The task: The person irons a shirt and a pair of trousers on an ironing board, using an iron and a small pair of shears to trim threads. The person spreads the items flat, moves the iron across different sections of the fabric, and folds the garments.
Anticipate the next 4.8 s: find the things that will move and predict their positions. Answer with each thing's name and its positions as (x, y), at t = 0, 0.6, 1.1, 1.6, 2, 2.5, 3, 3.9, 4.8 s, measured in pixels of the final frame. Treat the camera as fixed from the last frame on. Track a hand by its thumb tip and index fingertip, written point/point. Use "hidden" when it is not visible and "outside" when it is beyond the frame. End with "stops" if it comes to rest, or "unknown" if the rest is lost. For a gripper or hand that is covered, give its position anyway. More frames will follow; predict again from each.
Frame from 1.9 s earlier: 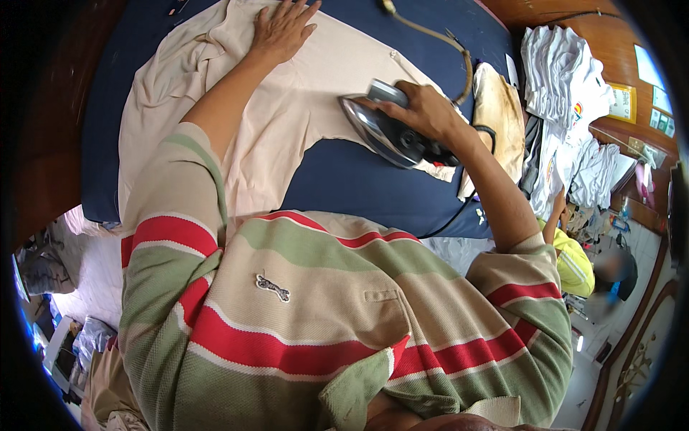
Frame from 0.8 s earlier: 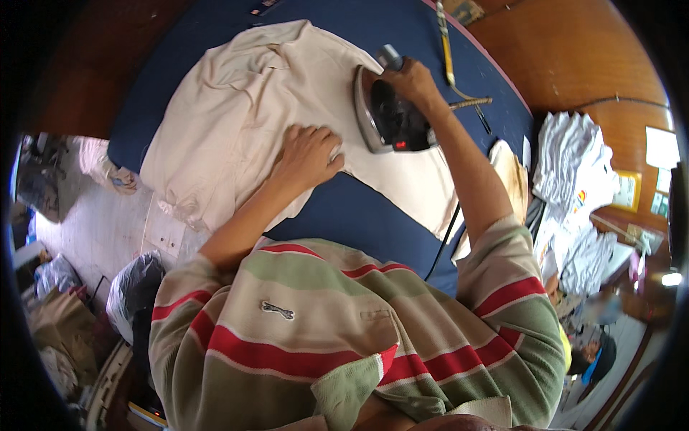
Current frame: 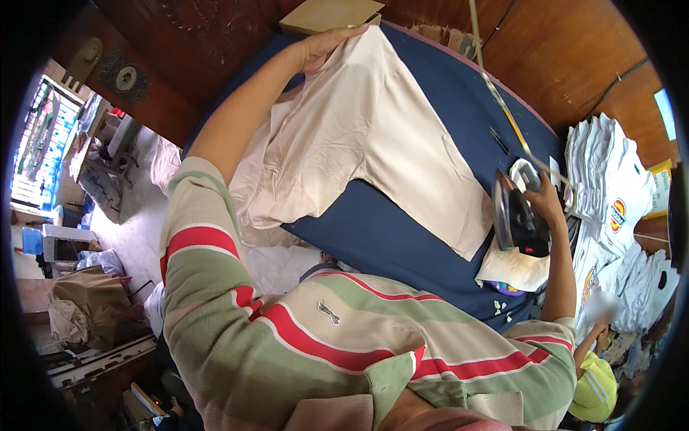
steam iron: (521, 215) (533, 223) stops
cream buttoned shirt: (328, 135) (342, 133) (287, 150) (353, 156) (329, 159) (330, 153) (326, 153) (324, 145) (329, 144)
right hand: (526, 191)/(535, 171) (410, 164)/(409, 138) (474, 148)/(469, 119) (220, 328)/(183, 252) (135, 425)/(108, 392) (81, 294)/(79, 284) (198, 263)/(165, 218) (428, 193)/(442, 182) (428, 192)/(442, 181)

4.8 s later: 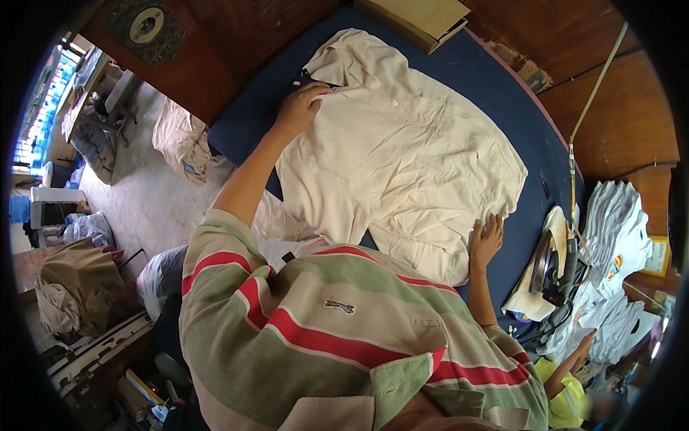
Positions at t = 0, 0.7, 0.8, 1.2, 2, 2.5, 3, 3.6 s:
cream buttoned shirt: (401, 156) (412, 166) (414, 168) (412, 164) (424, 227) (305, 197) (249, 252) (388, 333)
left hand: (323, 102)/(329, 90) (368, 196)/(376, 186) (396, 227)/(406, 222) (453, 277)/(456, 266) (130, 237)/(104, 250) unknown
right hand: (478, 223)/(493, 214) (489, 217)/(498, 210) (508, 206)/(513, 198) (512, 170)/(508, 159) (517, 112)/(523, 102) (412, 160)/(408, 153) unknown

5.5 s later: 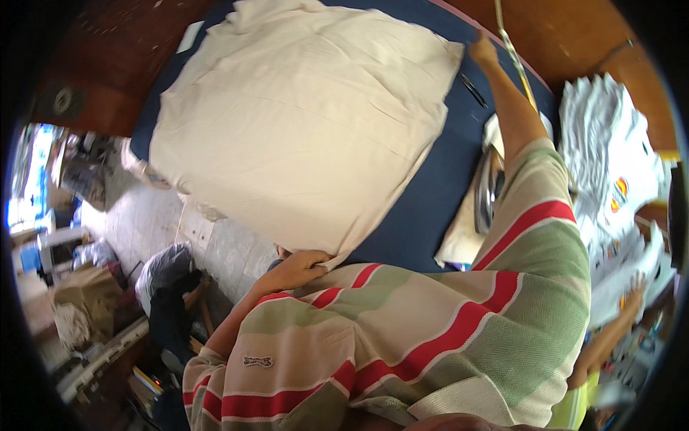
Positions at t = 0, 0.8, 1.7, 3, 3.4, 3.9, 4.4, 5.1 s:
cream buttoned shirt: (307, 124) (309, 127) (269, 129) (298, 66) (328, 85) (288, 74) (286, 85) (296, 71)
left hand: (327, 270)/(329, 266) (339, 270)/(339, 263) (211, 128)/(197, 120) outside (325, 12)/(338, 5) (241, 22)/(240, 13) (259, 21)/(254, 17) (254, 18)/(251, 12)
right hand: (472, 52)/(475, 41) (439, 91)/(449, 96) (407, 116)/(415, 98) (450, 55)/(454, 46) (470, 58)/(480, 65) (444, 88)/(452, 72) (446, 91)/(458, 75) (436, 63)/(445, 60)

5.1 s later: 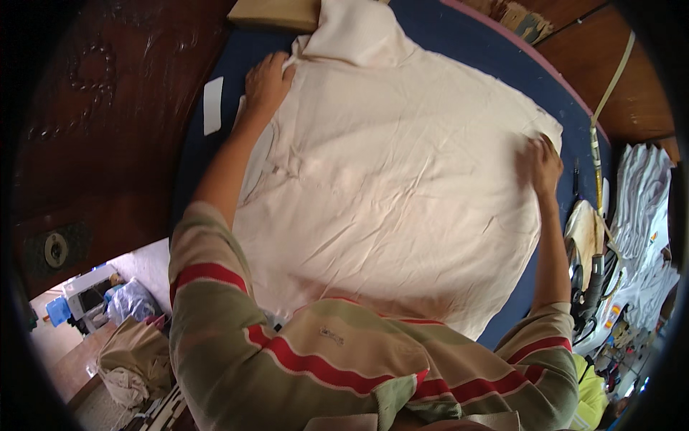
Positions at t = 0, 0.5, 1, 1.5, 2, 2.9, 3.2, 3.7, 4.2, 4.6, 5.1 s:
steam iron: (588, 286) (588, 286) (588, 286) (588, 286) (588, 286) (489, 275) (453, 268) (419, 260) (415, 245) (388, 249) (388, 251)
cream buttoned shirt: (398, 183) (372, 177) (356, 191) (380, 200) (400, 219) (382, 251) (375, 256) (343, 244) stops
left hand: (291, 68)/(283, 57) (296, 67)/(286, 55) (302, 61)/(289, 50) (294, 145)/(293, 120) (293, 158)/(290, 126) (405, 182)/(405, 170) (408, 182)/(402, 171) (307, 154)/(307, 130) unknown
right hand: (526, 140)/(531, 130) (377, 43)/(376, 40) outside (521, 232)/(530, 211) (538, 229)/(552, 209) (498, 245)/(513, 220) (459, 232)/(474, 217) (417, 246)/(433, 218) (405, 215)/(424, 194) (382, 209)/(405, 192) (382, 210)/(407, 193)

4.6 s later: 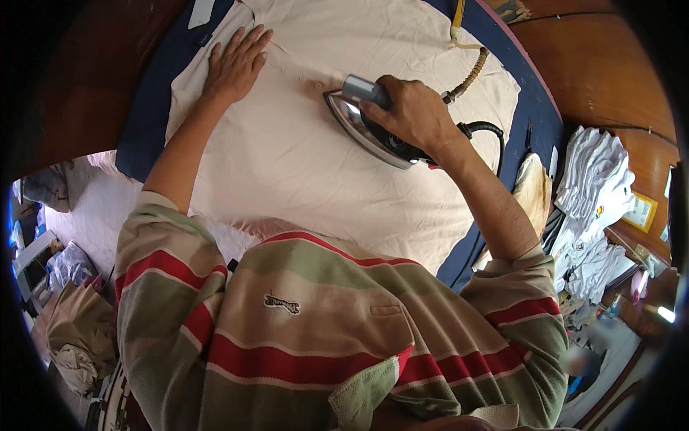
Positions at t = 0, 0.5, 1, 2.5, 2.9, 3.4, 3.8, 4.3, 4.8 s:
steam iron: (377, 126) (379, 126) (378, 128) (393, 131) (442, 96) (338, 41) (342, 47) (322, 47) (336, 54)
left hand: (260, 53)/(268, 30) (277, 47)/(278, 21) (290, 63)/(289, 36) (289, 65)/(286, 36) (334, 105)/(335, 65) (334, 123)/(344, 113) (263, 60)/(267, 44) (256, 62)/(257, 35) (265, 60)/(276, 42)
right hand: (369, 97)/(388, 92) (370, 96)/(390, 91) (372, 106)/(393, 99) (393, 115)/(407, 105) (452, 64)/(466, 68) (329, 16)/(347, 6) (326, 24)/(344, 14) (304, 28)/(318, 13) (333, 39)/(341, 24)

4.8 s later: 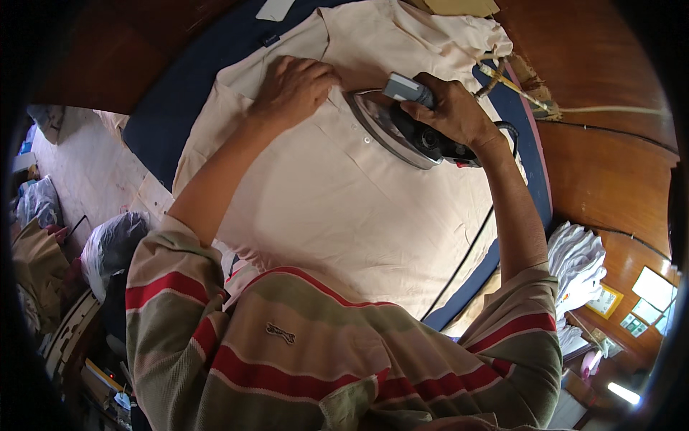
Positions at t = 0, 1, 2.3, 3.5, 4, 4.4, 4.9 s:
steam iron: (407, 127) (370, 87) (298, 96) (275, 171) (230, 162) (277, 238) (366, 244)
cream buttoned shirt: (361, 172) (361, 172) (345, 174) (336, 208) (325, 211) (357, 242) (319, 200)
left hand: (319, 89)/(335, 74) (407, 212)/(423, 198) (215, 89)/(212, 84) (187, 163)/(177, 167) (180, 159)/(180, 165) (201, 150)/(196, 131) (223, 97)/(214, 74)
right hand: (404, 105)/(411, 89) (355, 67)/(357, 38) (287, 95)/(278, 67) (256, 153)/(266, 117) (186, 146)/(201, 110) (254, 228)/(272, 199) (362, 212)/(380, 198)

